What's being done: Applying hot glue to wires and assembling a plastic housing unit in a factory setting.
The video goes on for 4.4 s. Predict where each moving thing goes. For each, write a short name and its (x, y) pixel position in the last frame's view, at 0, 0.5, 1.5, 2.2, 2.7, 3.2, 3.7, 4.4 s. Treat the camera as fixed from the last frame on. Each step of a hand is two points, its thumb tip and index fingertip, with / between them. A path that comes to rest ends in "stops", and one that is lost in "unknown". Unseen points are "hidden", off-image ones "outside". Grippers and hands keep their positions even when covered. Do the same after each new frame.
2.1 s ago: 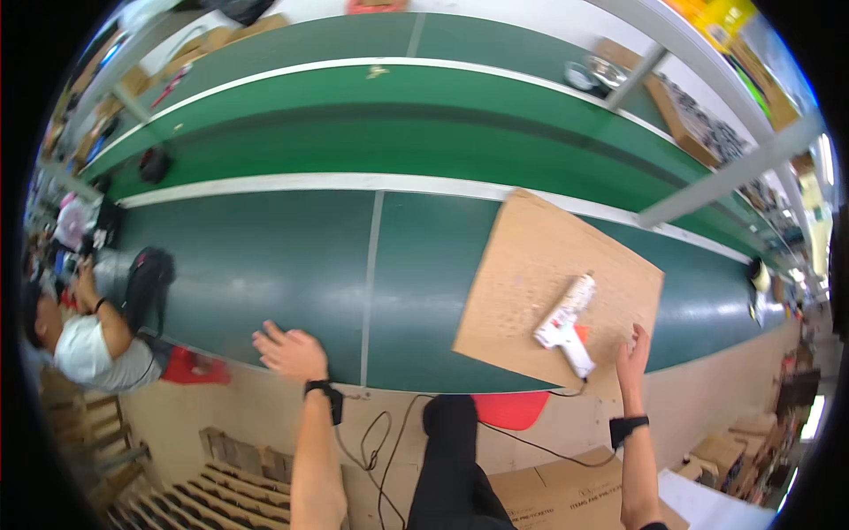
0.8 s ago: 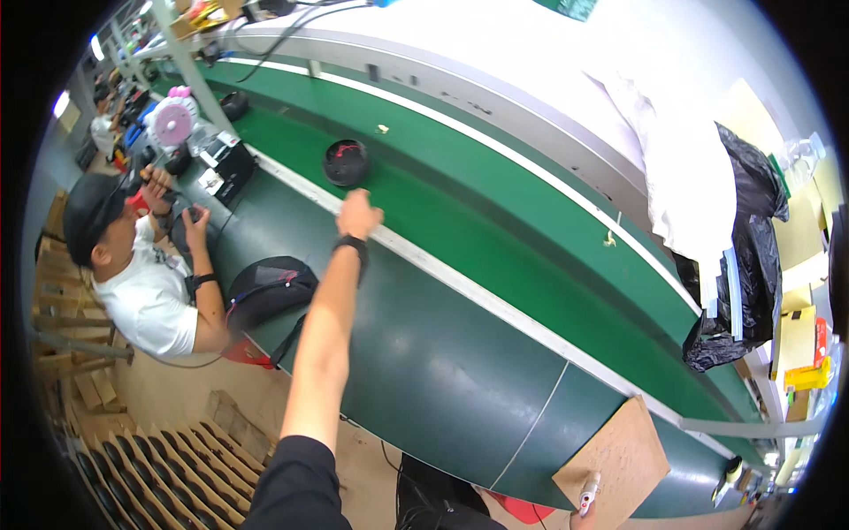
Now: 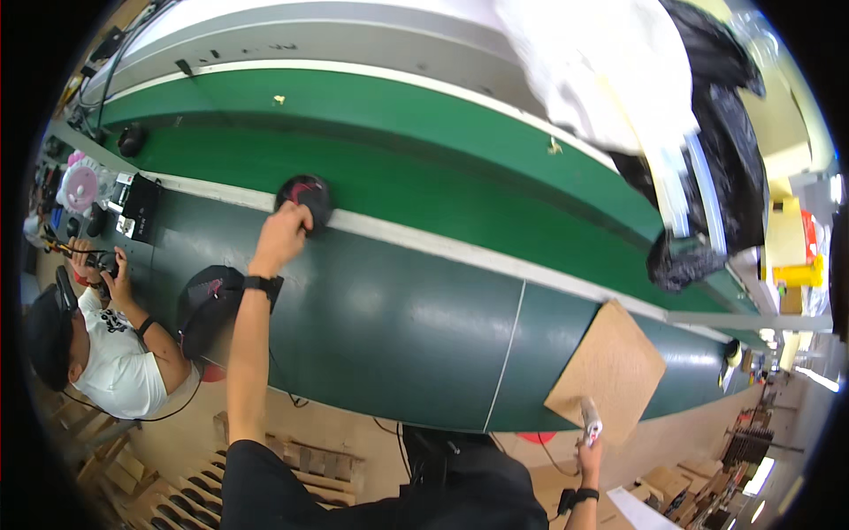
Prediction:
white hot glue gun: (590, 421) (577, 403) (570, 469) (538, 481) stops
round black plastic housing with red wires: (304, 203) (513, 399) (547, 413) (530, 419) (537, 415) (539, 414) hidden hidden
left hand: (304, 227)/(308, 222) (485, 420)/(490, 416) (533, 412)/(540, 408) (502, 429)/(510, 420) (520, 429)/(528, 419) (524, 428)/(532, 420) (536, 422)/(544, 420) (539, 418)/(550, 410)
right hand: (582, 444)/(589, 432) (567, 423)/(570, 410) (557, 482)/(552, 476) (536, 493)/(541, 480) (540, 491)/(543, 481) (539, 489)/(543, 481) (538, 487)/(540, 477) (540, 491)/(545, 484)

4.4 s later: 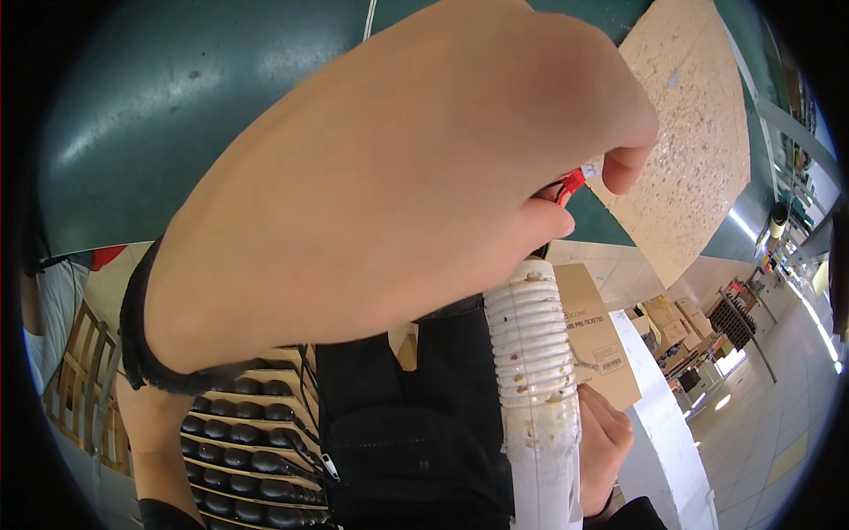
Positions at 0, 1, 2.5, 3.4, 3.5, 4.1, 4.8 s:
white hot glue gun: (539, 404) (512, 397) (700, 252) (704, 228) (702, 231) (678, 314) (613, 397)
round black plastic housing with red wires: hidden (448, 224) (510, 45) stops
left hand: (559, 209)/(612, 179) (482, 153)/(478, 119) unknown
right hand: (526, 433)/(542, 415) (522, 445)/(549, 417) (672, 291)/(676, 267) (673, 285)/(667, 256) (670, 290)/(665, 260) (637, 389)/(644, 332) (587, 441)/(602, 392)

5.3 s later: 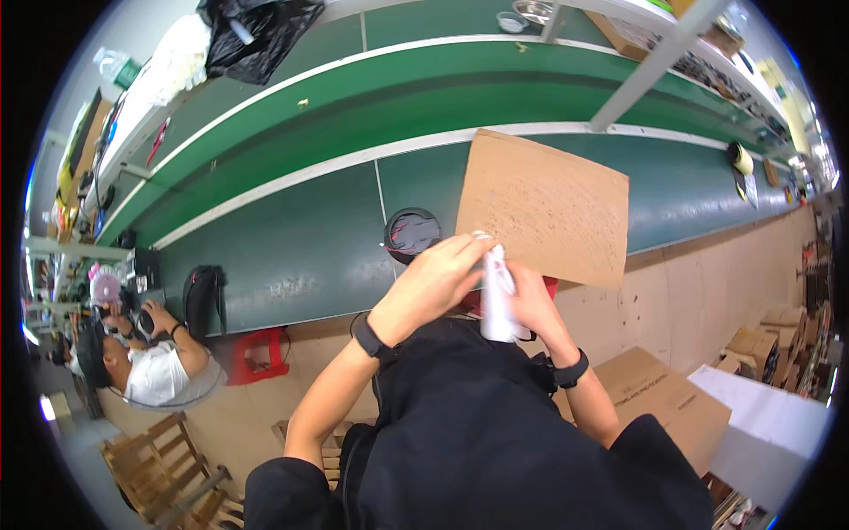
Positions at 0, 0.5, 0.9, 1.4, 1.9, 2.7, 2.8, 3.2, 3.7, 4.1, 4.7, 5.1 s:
white hot glue gun: (496, 268) (518, 276) (472, 262) (460, 272) (456, 272) (454, 275) (457, 275) (456, 277) (470, 272) (489, 293) (476, 286) (487, 296)
round black plastic housing with red wires: (413, 235) (418, 237) (410, 237) (410, 238) (408, 237) (406, 236) (407, 235) (396, 230) (395, 221) stops
translucent glue stick: (497, 302) (607, 332) (495, 263) (459, 286) hidden hidden hidden hidden hidden hidden hidden hidden
left hand: (481, 272)/(488, 248) (404, 246)/(396, 243) (414, 210)/(415, 205) (421, 209)/(417, 212) (421, 209)/(416, 213) (421, 209)/(416, 213) (421, 209)/(417, 213) (407, 212)/(404, 214) (382, 250)/(380, 231) (397, 232)/(394, 226) (401, 226)/(397, 221) (385, 246)/(383, 240)
right hand: (497, 289)/(494, 272) (514, 303)/(511, 285) (469, 278)/(472, 261) (460, 286)/(462, 271) (453, 286)/(457, 271) (454, 288)/(454, 275) (455, 289)/(456, 277) (456, 288)/(457, 276) (463, 289)/(466, 275) (487, 311)/(487, 292) (473, 298)/(477, 293) (486, 308)/(488, 292)

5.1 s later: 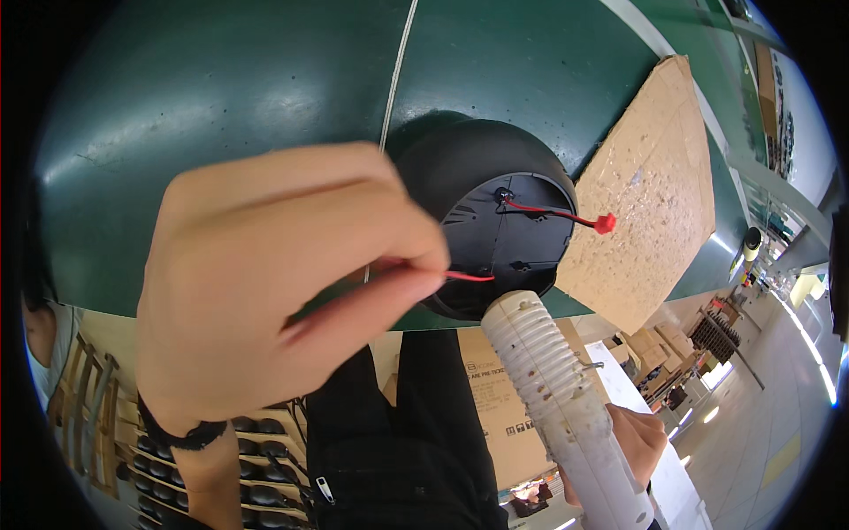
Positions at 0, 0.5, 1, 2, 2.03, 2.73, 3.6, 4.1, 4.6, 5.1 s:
white hot glue gun: (570, 413) (568, 411) (650, 384) hidden hidden hidden hidden hidden hidden (672, 229)
translucent glue stick: hidden hidden (701, 509) hidden hidden hidden hidden hidden hidden (581, 233)
left hand: (398, 265)/(406, 254) (357, 290)/(365, 283) (448, 309)/(465, 140) unknown
right hand: (568, 450)/(575, 407) (566, 458)/(586, 423) (606, 411)/(607, 377) (626, 188)/(638, 92) (633, 223)/(648, 98) unknown

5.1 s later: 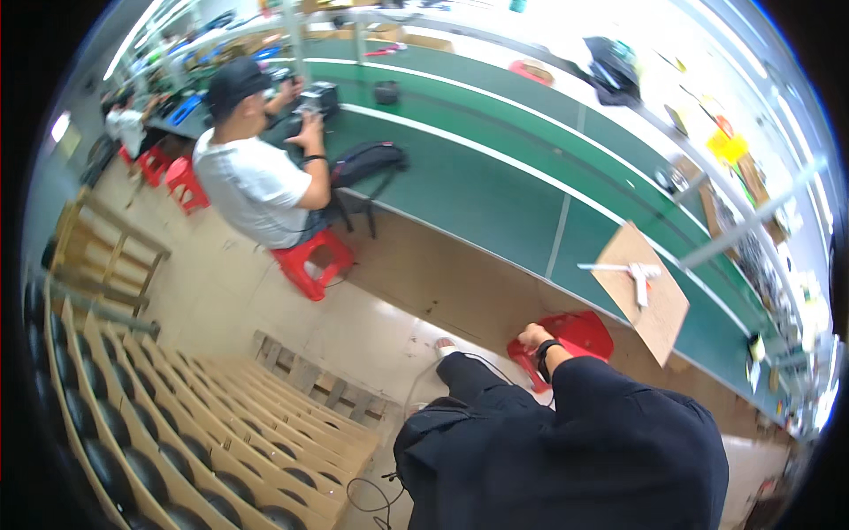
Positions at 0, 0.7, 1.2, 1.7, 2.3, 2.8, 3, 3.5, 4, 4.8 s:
white hot glue gun: (642, 277) (642, 277) (640, 274) (652, 274) (635, 266) (636, 259) (638, 258) (633, 255) (636, 256) (638, 265)
translucent glue stick: (602, 266) (602, 266) (600, 271) (692, 236) (673, 222) (675, 215) (678, 215) (663, 203) (669, 206) (671, 209)
left hand: (181, 476)/(163, 448) (308, 420)/(294, 408) (445, 266)/(428, 246) (472, 258)/(445, 222) (472, 255)/(448, 221) (461, 256)/(447, 222) (458, 221)/(449, 220) (439, 127)/(417, 113) (434, 115)/(402, 118) (458, 181)/(425, 160)
right hand: (518, 340)/(519, 343) (625, 313)/(644, 301) (638, 296)/(651, 287) (646, 294)/(645, 300) (636, 282)/(634, 292) (636, 280)/(635, 288) (636, 281)/(635, 288) (636, 288)/(637, 295) (640, 291)/(639, 297) (641, 296)/(639, 303)

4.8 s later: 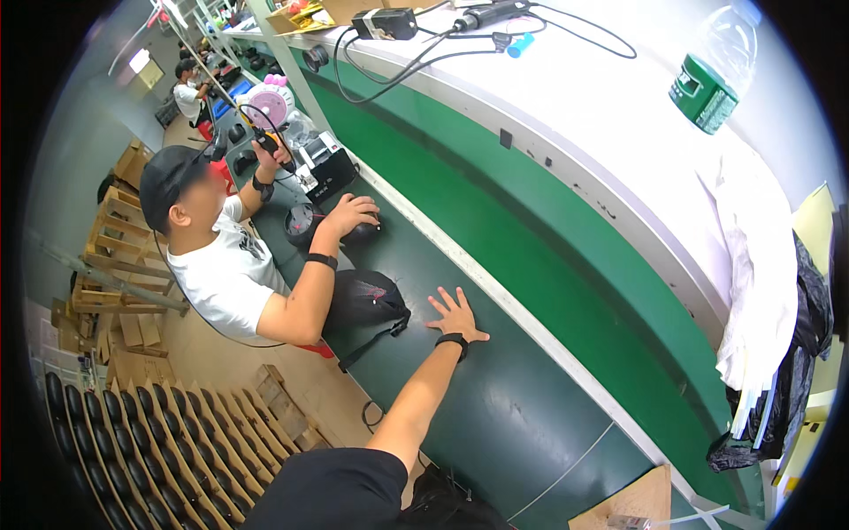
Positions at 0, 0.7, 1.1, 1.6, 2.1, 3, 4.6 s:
white hot glue gun: (629, 523) (626, 516) (628, 512) (629, 513) (628, 513) (629, 509) (624, 505)
translucent glue stick: (695, 515) (686, 503) (690, 495) (690, 480) (693, 491) (689, 475) (662, 463)
left hand: (482, 341)/(450, 289) (448, 375)/(447, 314) (430, 414)/(446, 354) (430, 413)/(448, 354) (428, 413)/(444, 353) (427, 411)/(444, 350) (465, 316)/(458, 303)
right hand: outside outside (619, 524)/(615, 528) (624, 524)/(627, 525) outside (619, 528)/(623, 528) (613, 525)/(616, 529)

